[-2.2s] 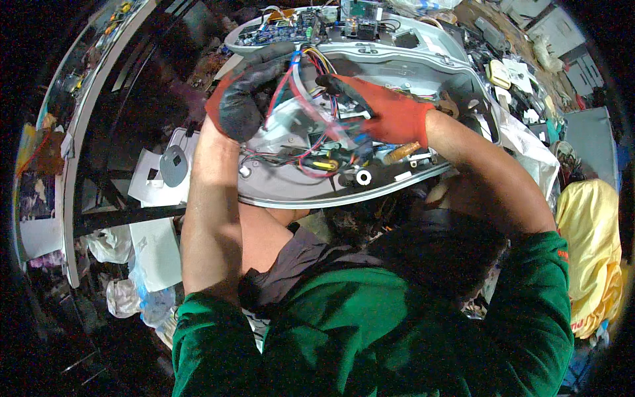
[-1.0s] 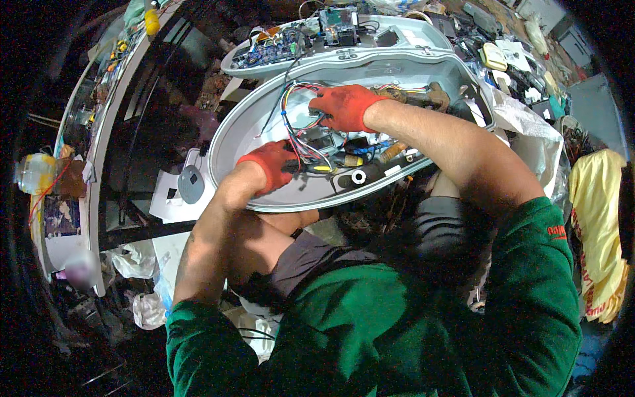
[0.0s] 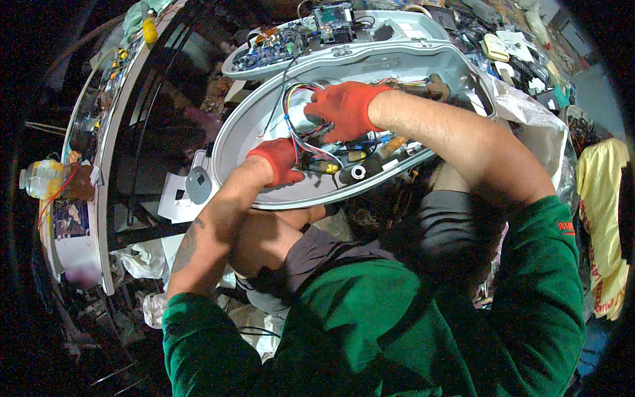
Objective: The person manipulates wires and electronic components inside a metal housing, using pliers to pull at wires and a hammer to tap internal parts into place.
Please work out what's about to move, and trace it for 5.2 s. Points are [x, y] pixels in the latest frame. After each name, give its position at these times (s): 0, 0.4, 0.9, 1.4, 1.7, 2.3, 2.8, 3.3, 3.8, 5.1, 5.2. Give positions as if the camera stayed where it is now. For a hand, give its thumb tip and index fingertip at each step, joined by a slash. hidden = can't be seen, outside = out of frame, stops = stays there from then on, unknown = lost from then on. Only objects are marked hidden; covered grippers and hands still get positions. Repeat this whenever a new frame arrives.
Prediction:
bundle of multicolored wires: [303, 121] [310, 105] [317, 111] [309, 100] [308, 95] [310, 93] [309, 91] [308, 91] [310, 93] [307, 94] [314, 92]
small black electronic component: hidden hidden [313, 160] [310, 133] [322, 130] [325, 136] [326, 136] [327, 135] [330, 138] [332, 139] [342, 138]
left hand: [299, 176]/[296, 161] [305, 150]/[300, 136] [305, 171]/[307, 155] [310, 152]/[306, 134] [305, 144]/[306, 127] [301, 169]/[325, 159] [306, 166]/[313, 162] [305, 166]/[322, 155] [314, 166]/[319, 160] [325, 163]/[328, 155] [330, 158]/[332, 152]
right hand: [332, 140]/[317, 115] [321, 124]/[308, 109] [342, 161]/[335, 154] [343, 141]/[321, 133] [339, 128]/[326, 120] [335, 125]/[325, 118] [336, 123]/[327, 116] [334, 124]/[328, 118] [340, 125]/[328, 118] [340, 123]/[334, 115] [342, 124]/[338, 114]

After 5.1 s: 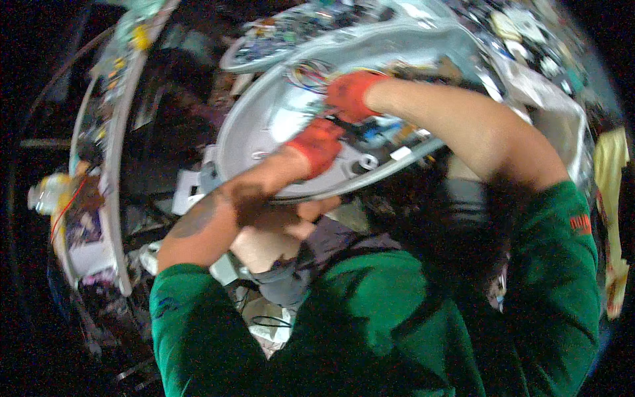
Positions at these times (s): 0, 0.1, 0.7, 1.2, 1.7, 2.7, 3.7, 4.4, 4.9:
bundle of multicolored wires: [315, 80] [321, 78] [322, 77] [329, 85] [329, 93] [341, 105] stops
wooden-handled metal tool: [403, 134] [403, 134] [403, 134] [403, 134] [403, 134] [403, 134] [403, 134] [403, 134] [415, 125]
small black electronic component: [343, 126] [353, 124] [341, 121] [261, 106] [100, 129] hidden hidden hidden hidden
left hand: [337, 151]/[340, 142] [342, 145]/[344, 139] [331, 147]/[336, 125] [231, 132]/[222, 109] [91, 132]/[84, 133] [247, 96]/[248, 83] [238, 108]/[230, 93] [230, 96]/[223, 83] [213, 96]/[209, 87]
right hand: [350, 109]/[344, 101] [353, 110]/[348, 99] [350, 111]/[343, 103] [349, 119]/[335, 106] [355, 118]/[333, 109] [397, 98]/[379, 87] [328, 100]/[319, 99] [451, 102]/[443, 94] [446, 123]/[440, 107]

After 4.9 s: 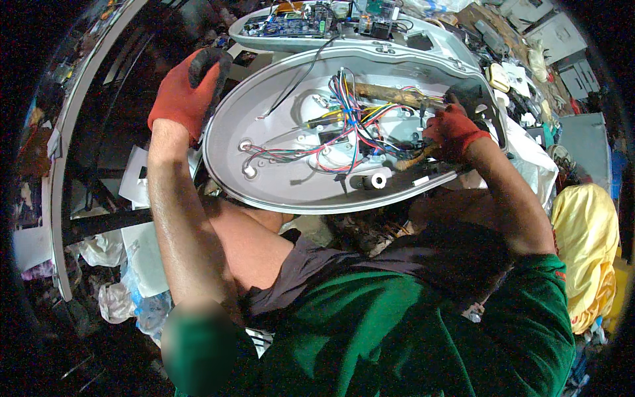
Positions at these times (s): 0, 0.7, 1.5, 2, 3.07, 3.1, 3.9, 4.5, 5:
wooden-handled metal tool: [425, 154] [478, 80] [306, 129] [306, 130] [298, 159] [297, 159] [292, 154] [278, 138] [272, 134]
left hand: [218, 65]/[212, 54] [208, 61]/[205, 54] [241, 95]/[233, 85] [245, 89]/[236, 84] [242, 91]/[230, 83] [242, 92]/[232, 83] [248, 90]/[242, 84] [243, 87]/[244, 86] [255, 91]/[248, 86]
right hand: [439, 154]/[436, 138] [479, 82]/[460, 58] [305, 139]/[298, 131] [294, 142]/[286, 136] [308, 177]/[283, 151] [307, 180]/[282, 155] [296, 162]/[287, 140] [292, 145]/[279, 129] [294, 142]/[281, 128]

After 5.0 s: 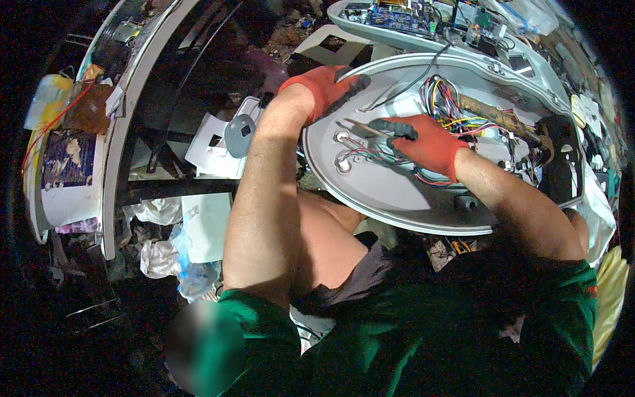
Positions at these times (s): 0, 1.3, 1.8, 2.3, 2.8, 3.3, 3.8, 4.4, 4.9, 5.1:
wooden-handled metal tool: [379, 133] [377, 138] [374, 142] [372, 143] [370, 141] [374, 138] [371, 144] [363, 140] [374, 142] [372, 141]
left hand: [359, 82]/[349, 74] [352, 80]/[340, 70] [352, 81]/[341, 69] [347, 79]/[341, 69] [348, 78]/[342, 64] [346, 78]/[341, 67] [345, 77]/[341, 65] [348, 77]/[344, 71] [352, 81]/[347, 70] [355, 80]/[348, 70]
right hand: [395, 144]/[381, 126] [391, 145]/[374, 133] [390, 149]/[377, 135] [388, 152]/[376, 136] [384, 149]/[371, 134] [391, 147]/[377, 132] [391, 151]/[380, 136] [378, 151]/[365, 134] [390, 151]/[379, 134] [389, 152]/[379, 136]

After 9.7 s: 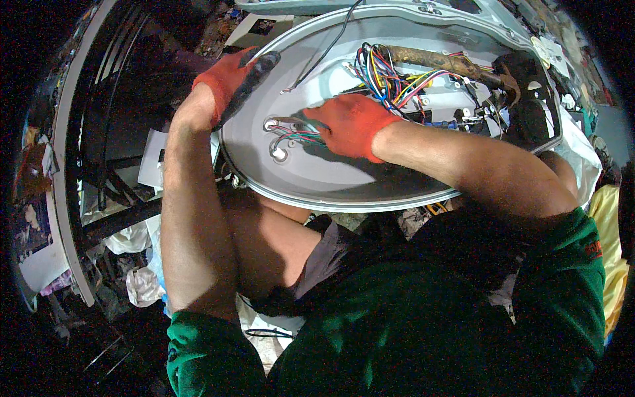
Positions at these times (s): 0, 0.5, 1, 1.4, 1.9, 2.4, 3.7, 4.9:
left hand: [257, 57]/[260, 51] [258, 58]/[258, 50] [261, 56]/[261, 49] [263, 59]/[264, 51] [258, 68]/[261, 49] [272, 57]/[266, 46] [268, 57]/[264, 49] [267, 58]/[262, 52]

